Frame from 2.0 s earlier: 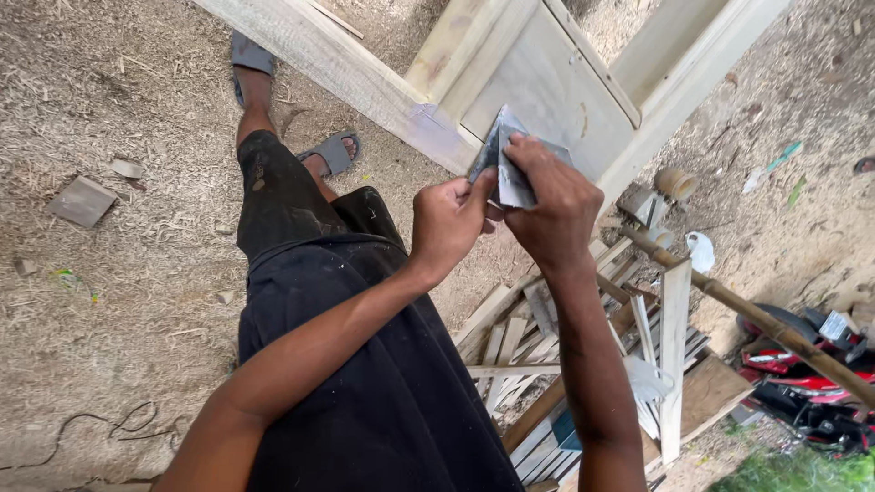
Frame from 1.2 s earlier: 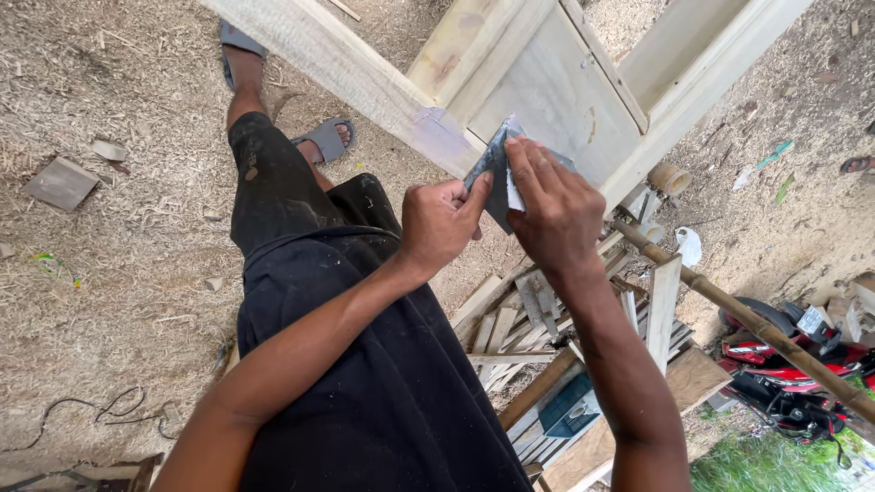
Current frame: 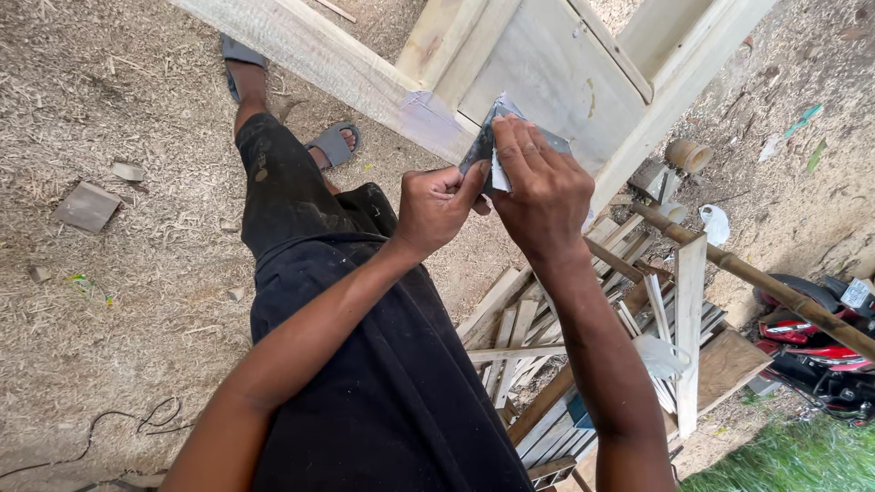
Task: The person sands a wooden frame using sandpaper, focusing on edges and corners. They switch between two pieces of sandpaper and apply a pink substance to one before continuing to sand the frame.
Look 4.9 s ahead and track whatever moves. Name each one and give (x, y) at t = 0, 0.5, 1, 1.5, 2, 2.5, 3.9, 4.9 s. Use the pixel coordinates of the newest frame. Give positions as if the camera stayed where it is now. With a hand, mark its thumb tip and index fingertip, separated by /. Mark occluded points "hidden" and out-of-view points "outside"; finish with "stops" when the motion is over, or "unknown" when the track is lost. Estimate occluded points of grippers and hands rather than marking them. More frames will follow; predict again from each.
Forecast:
rectangular steel scraper blade: (528, 159) (508, 162) (532, 166) (509, 163) (540, 166) (532, 165) (521, 159) (517, 176)
left hand: (487, 168)/(485, 193) (472, 192)/(456, 201) (482, 172)/(479, 192) (471, 186)/(458, 196) (480, 169)/(475, 193) (479, 177)/(477, 194) (470, 176)/(453, 202) (464, 180)/(453, 192)
right hand: (499, 159)/(500, 118) (483, 167)/(490, 110) (499, 155)/(502, 122) (482, 165)/(493, 112) (493, 149)/(504, 114) (492, 145)/(501, 116) (485, 148)/(493, 110) (484, 169)/(489, 127)

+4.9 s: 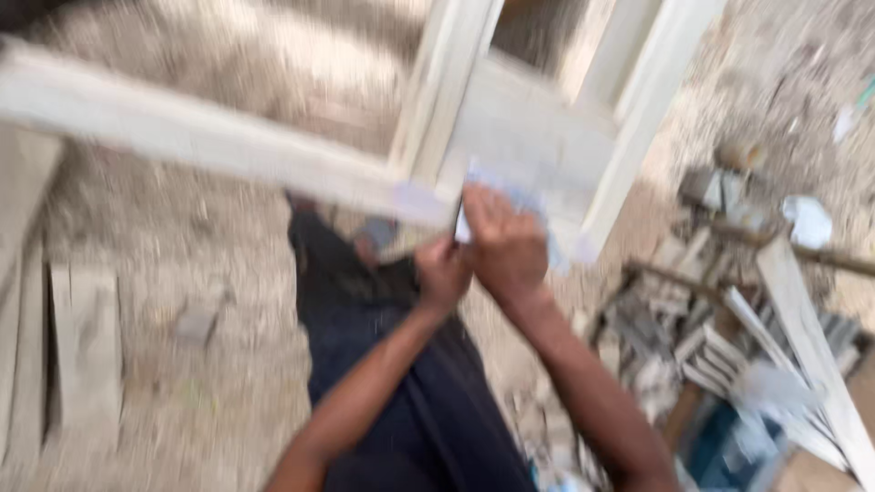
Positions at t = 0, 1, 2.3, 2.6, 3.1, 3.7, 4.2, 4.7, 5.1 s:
tapered steel scraper blade: (481, 198) (485, 181) (488, 182) (486, 178) (487, 194) (499, 165) (491, 164) stops
rectangular steel scraper blade: (506, 221) (501, 216) (494, 208) (495, 205) (502, 214) (566, 214) (553, 200) (552, 208) (561, 198)
left hand: (469, 233)/(462, 245) (461, 223)/(458, 241) (467, 219)/(463, 232) (466, 210)/(459, 225) (466, 213)/(460, 240) (488, 191)/(494, 212) (484, 190)/(492, 206) (485, 192)/(493, 212) (486, 181)/(491, 201)
right hand: (476, 221)/(471, 186) (458, 218)/(465, 178) (456, 203)/(459, 173) (453, 201)/(459, 177) (466, 192)/(464, 173) (576, 208)/(560, 184) (504, 197)/(520, 161) (498, 211)/(519, 170) (507, 192)/(522, 162)

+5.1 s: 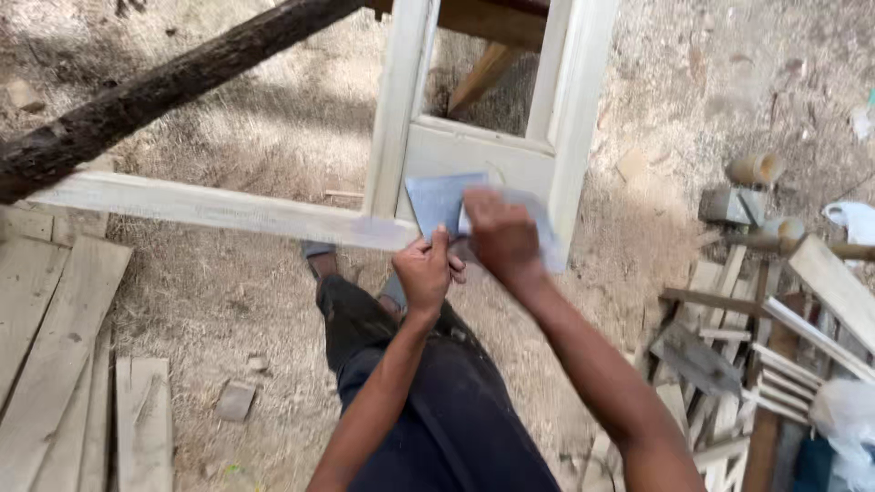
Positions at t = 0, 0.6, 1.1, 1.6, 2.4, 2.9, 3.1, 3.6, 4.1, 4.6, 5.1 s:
tapered steel scraper blade: (443, 204) (440, 212) (442, 210) (439, 205) (433, 215) (434, 199) (435, 217) (445, 210) (433, 202) (443, 210) (475, 215)
rectangular steel scraper blade: (511, 224) (509, 224) (507, 232) (494, 232) (500, 231) (503, 211) (509, 231) (522, 215) (554, 198) (511, 218) (478, 225)
left hand: (443, 221)/(455, 239) (442, 235)/(455, 249) (440, 228)/(450, 248) (434, 233)/(449, 247) (437, 233)/(449, 257) (438, 232)/(447, 252) (435, 239)/(447, 251) (444, 236)/(453, 254) (456, 226)/(454, 199) (493, 265)/(481, 230) (492, 293)/(497, 277)
right hand: (465, 228)/(470, 200) (473, 217)/(468, 195) (468, 224)/(464, 202) (445, 239)/(459, 203) (448, 234)/(460, 216) (458, 210)/(468, 197) (462, 224)/(467, 213) (480, 200)/(482, 189) (544, 191)/(545, 170) (476, 238)/(458, 207) (452, 236)/(440, 203)

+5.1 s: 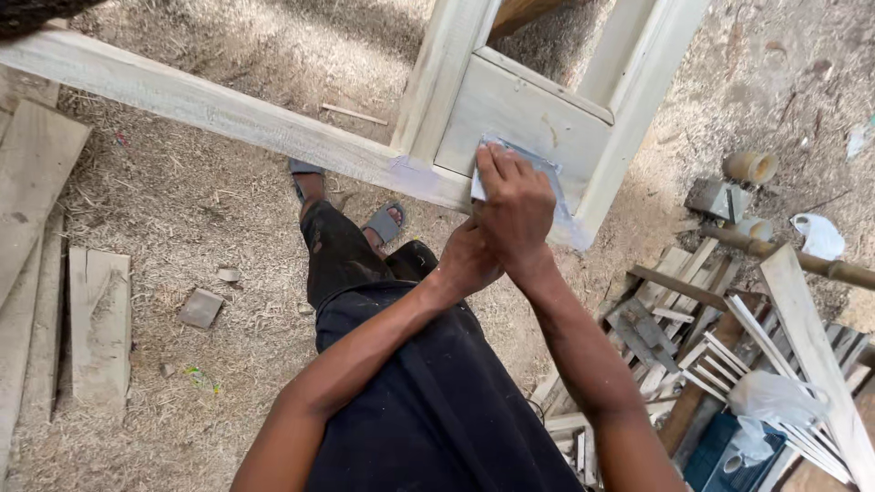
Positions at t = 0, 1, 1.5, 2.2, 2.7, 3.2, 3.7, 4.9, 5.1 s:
tapered steel scraper blade: (509, 169) (513, 176) (514, 174) (514, 180) (514, 174) (515, 176) (500, 173) (489, 194) (492, 190)
rectangular steel scraper blade: (520, 186) (523, 205) (527, 199) (532, 214) (530, 205) (517, 203) (522, 159) (556, 223) (554, 230)
left hand: (508, 255)/(517, 240) (513, 249)/(516, 229) (512, 245)/(518, 230) (518, 249)/(525, 225) (521, 249)/(528, 225) (519, 248)/(520, 225) (508, 237)/(529, 215) (493, 234)/(495, 214) (490, 234)/(496, 211)
right hand: (488, 192)/(485, 153) (496, 195)/(487, 165) (490, 202)/(487, 161) (498, 198)/(490, 172) (488, 199)/(490, 170) (489, 192)/(479, 164) (517, 154)/(514, 134) (509, 218)/(512, 185) (517, 224)/(513, 195)

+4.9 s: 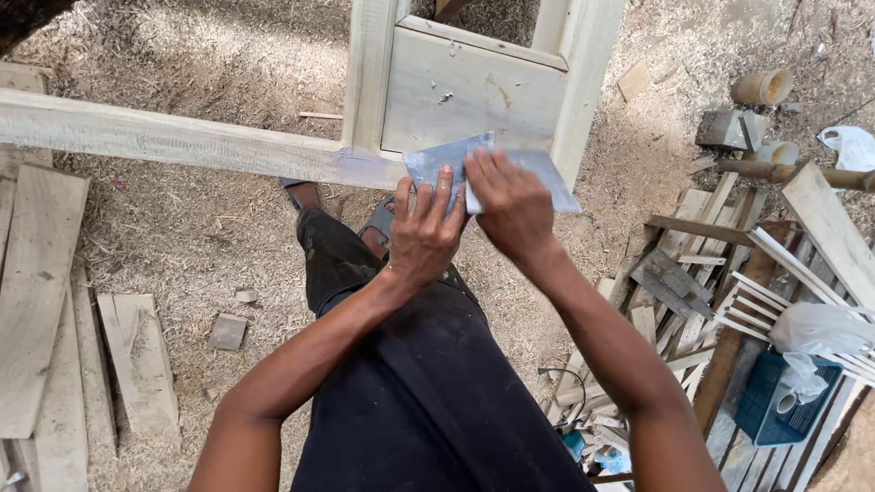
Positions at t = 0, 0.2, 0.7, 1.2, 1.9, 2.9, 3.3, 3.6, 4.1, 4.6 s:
tapered steel scraper blade: (448, 165) (451, 161) (450, 156) (464, 182) (526, 295) (569, 288) (577, 244) (541, 268) (514, 256) (396, 285)
rectangular steel scraper blade: (522, 182) (523, 190) (525, 179) (585, 213) (626, 284) (600, 256) (553, 305) (577, 281) (530, 273) (496, 236)
left hand: (461, 205)/(458, 184) (459, 206)/(459, 181) (460, 200)/(458, 179) (456, 198)/(454, 180) (534, 263)/(536, 258) (568, 279)/(598, 272) (578, 232)/(582, 218) (532, 268)/(521, 266) (506, 250)/(512, 238) (378, 245)/(399, 222)
right hand: (474, 186)/(469, 150) (483, 190)/(473, 161) (478, 175)/(468, 151) (588, 206)/(603, 201) (676, 261)/(655, 251) (641, 229)/(633, 218) (570, 285)/(581, 272) (593, 263)/(586, 270) (557, 249)/(551, 248) (527, 193)/(523, 224)

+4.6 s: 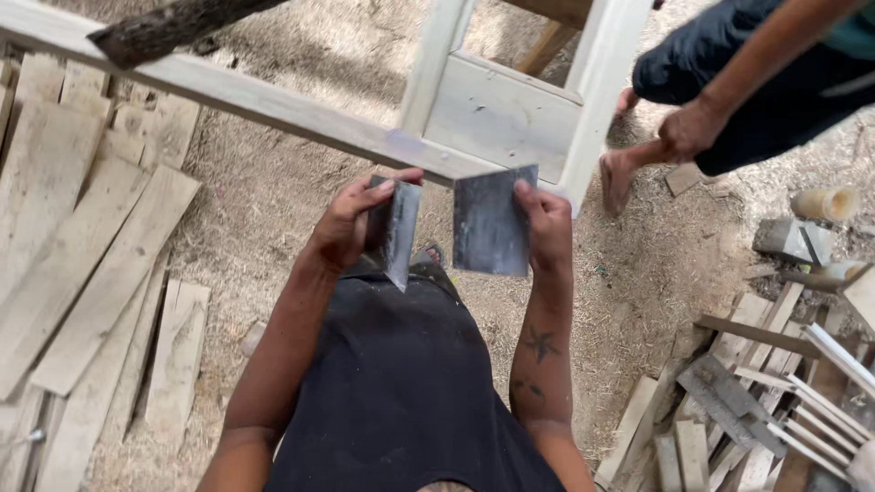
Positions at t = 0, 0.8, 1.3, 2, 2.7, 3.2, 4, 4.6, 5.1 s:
tapered steel scraper blade: (394, 230) (398, 115) (397, 70) outside outside outside outside outside outside
rectangular steel scraper blade: (492, 221) (389, 150) (454, 171) (177, 40) (110, 31) outside (78, 21) outside (54, 40)
left hand: (385, 187)/(408, 179) (382, 133)/(392, 127) (379, 76)/(357, 103) outside outside outside outside (58, 9)/outside (61, 79)/outside
right hand: (521, 184)/(518, 216) (380, 152)/(439, 123) (459, 167)/(488, 159) (174, 29)/outside (112, 56)/(48, 8) (66, 7)/outside (49, 5)/outside outside (7, 43)/outside

